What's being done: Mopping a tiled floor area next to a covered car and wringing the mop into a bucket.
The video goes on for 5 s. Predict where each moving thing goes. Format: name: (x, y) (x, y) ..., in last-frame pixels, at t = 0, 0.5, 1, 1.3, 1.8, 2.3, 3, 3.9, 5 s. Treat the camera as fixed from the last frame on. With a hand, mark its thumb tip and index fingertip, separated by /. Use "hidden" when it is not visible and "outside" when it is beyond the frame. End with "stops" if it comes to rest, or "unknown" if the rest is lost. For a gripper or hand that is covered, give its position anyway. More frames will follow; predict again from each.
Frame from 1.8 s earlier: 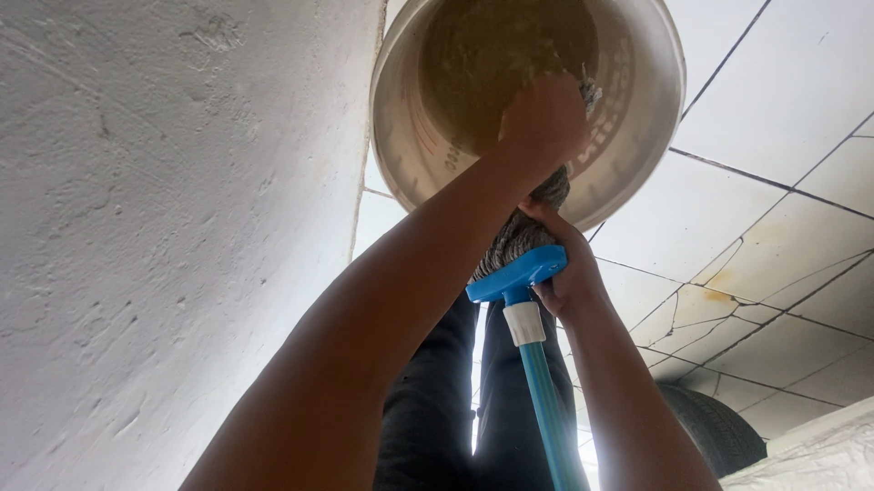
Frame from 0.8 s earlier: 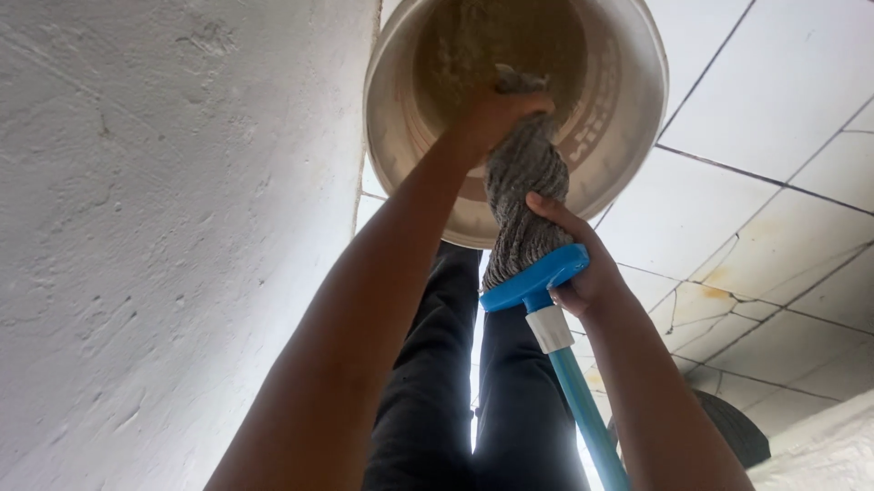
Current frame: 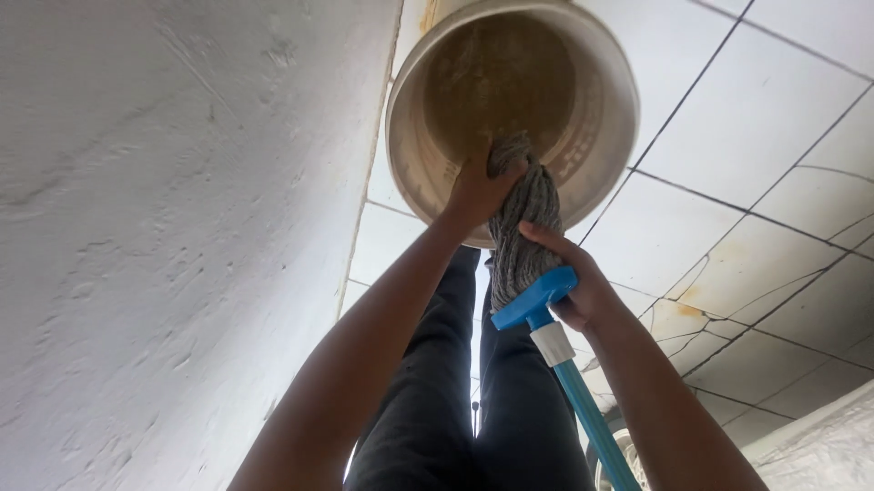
string mop with turquoise handle: (537, 307) (592, 378) (721, 433) outside hidden hidden hidden hidden hidden
left hand: (523, 159)/(490, 128) (603, 261)/(571, 182) (863, 474)/(795, 340) unknown
right hand: (532, 233)/(514, 241) (584, 284)/(569, 266) (654, 351)/(655, 300) (727, 320)/(728, 314) (815, 479)/(846, 418) outside unknown

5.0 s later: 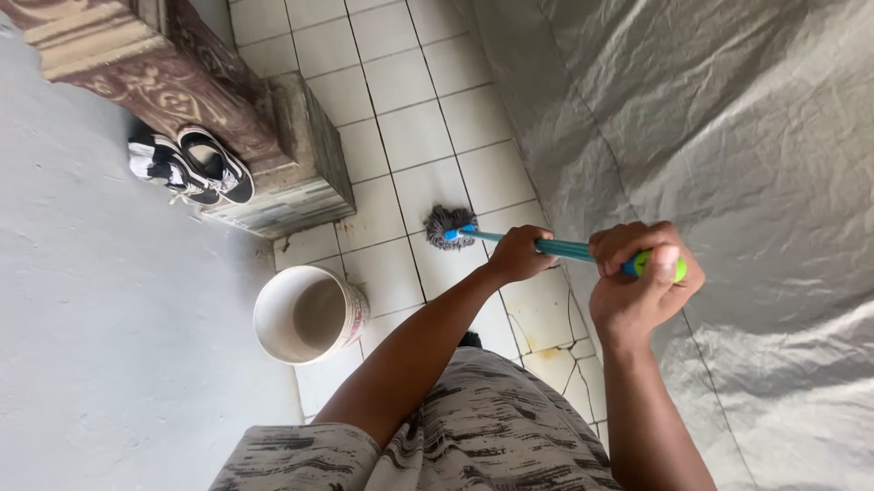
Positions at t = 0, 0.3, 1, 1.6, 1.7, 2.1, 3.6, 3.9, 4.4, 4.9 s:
string mop with turquoise handle: (549, 247) (552, 279) (450, 427) outside outside (438, 410) outside outside outside outside
left hand: (556, 257)/(550, 256) (558, 282)/(544, 288) (466, 393)/(458, 392) (589, 458)/(574, 460) (573, 447)/(558, 451) (456, 375)/(447, 370) outside outside outside outside
right hand: (674, 253)/(620, 263) (673, 291)/(634, 314) outside outside outside outside outside outside outside outside

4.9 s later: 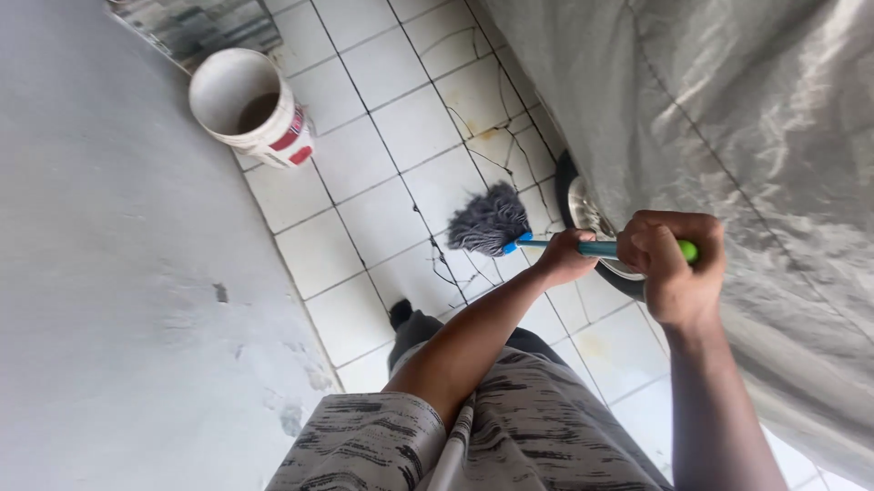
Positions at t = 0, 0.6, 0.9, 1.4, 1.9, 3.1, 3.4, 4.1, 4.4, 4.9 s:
string mop with turquoise handle: (580, 247) (580, 308) (486, 381) (444, 486) (655, 481) outside outside outside outside outside
left hand: (598, 250)/(587, 255) (581, 298)/(563, 291) (497, 344)/(490, 349) (458, 432)/(454, 439) (639, 409)/(633, 410) (499, 435)/(495, 431) (486, 479)/(486, 490) (785, 478)/(776, 484) outside outside
right hand: (645, 237)/(645, 268) (753, 299)/(748, 331) (575, 407)/(596, 419) outside outside outside outside outside outside outside

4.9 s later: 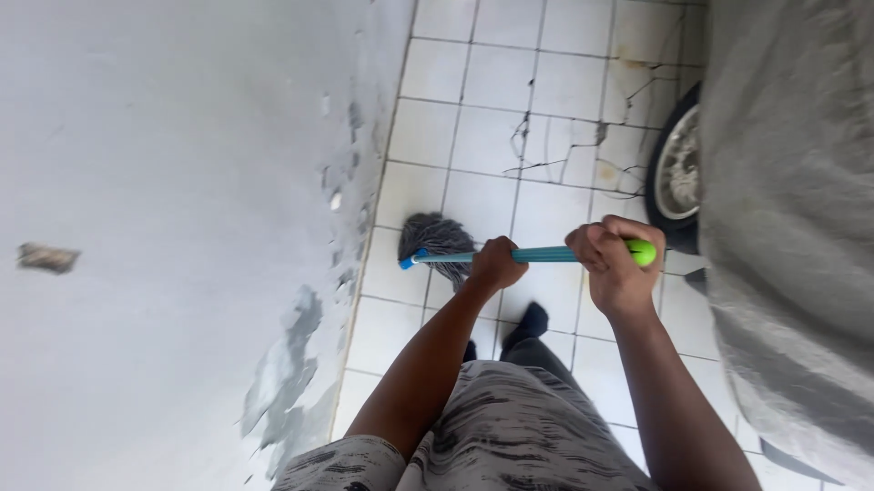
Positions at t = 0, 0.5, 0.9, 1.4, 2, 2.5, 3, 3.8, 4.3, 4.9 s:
string mop with turquoise handle: (520, 255) (475, 273) (584, 259) (804, 336) (600, 358) (488, 392) outside outside outside outside
left hand: (523, 261)/(516, 268) (485, 251)/(479, 266) (593, 244)/(578, 253) (790, 340)/(770, 345) (591, 348)/(576, 342) (500, 363)/(495, 370) (714, 472)/(693, 472) outside outside outside
right hand: (597, 229)/(617, 262) (523, 262)/(545, 300) (639, 298)/(648, 325) outside (761, 392)/(741, 417) (567, 436)/(583, 478) outside outside outside outside

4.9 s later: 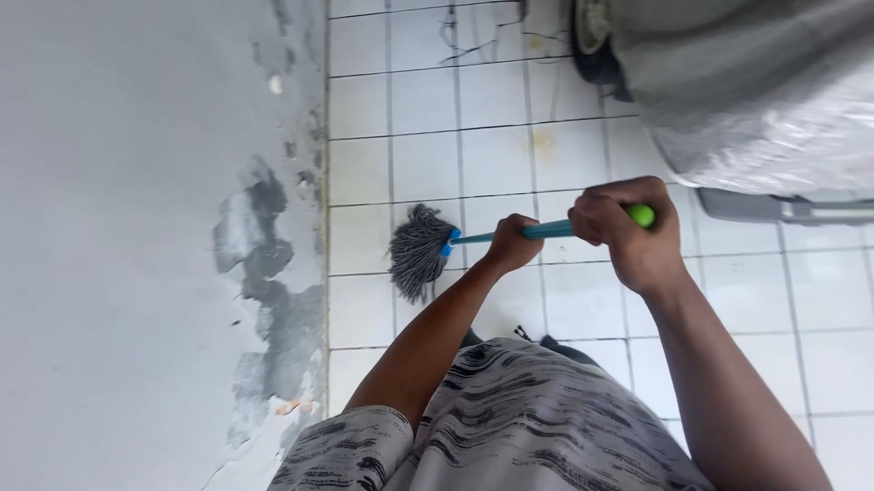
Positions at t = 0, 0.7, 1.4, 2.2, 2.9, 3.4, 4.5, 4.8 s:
string mop with turquoise handle: (527, 232) outside (548, 381) (586, 446) outside (741, 440) outside (854, 361)
left hand: (539, 236)/(533, 244) (837, 388)/(816, 389) (538, 355)/(531, 348) (579, 392)/(573, 400) outside (688, 398)/(683, 408) (873, 380)/(846, 377) (781, 345)/(770, 349)
right hand: (587, 203)/(603, 235) outside (663, 422)/(663, 434) outside outside outside outside outside

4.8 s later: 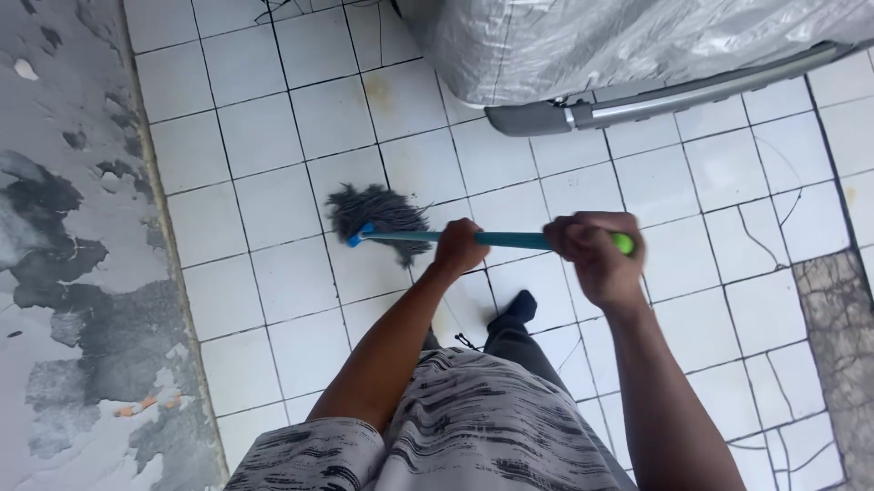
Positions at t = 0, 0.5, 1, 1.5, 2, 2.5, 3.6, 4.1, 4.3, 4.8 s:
string mop with turquoise handle: (482, 239) (690, 191) (871, 268) (707, 313) (524, 402) outside outside outside outside outside
left hand: (486, 240)/(481, 246) (667, 199)/(655, 206) (831, 276)/(806, 280) (680, 301)/(662, 299) (510, 363)/(508, 365) (778, 439)/(751, 446) (655, 473)/(637, 463) outside outside (323, 488)/(315, 486)
right hand: (579, 227)/(593, 262) (838, 216)/(807, 216) outside outside (632, 436)/(652, 469) outside outside outside outside outside

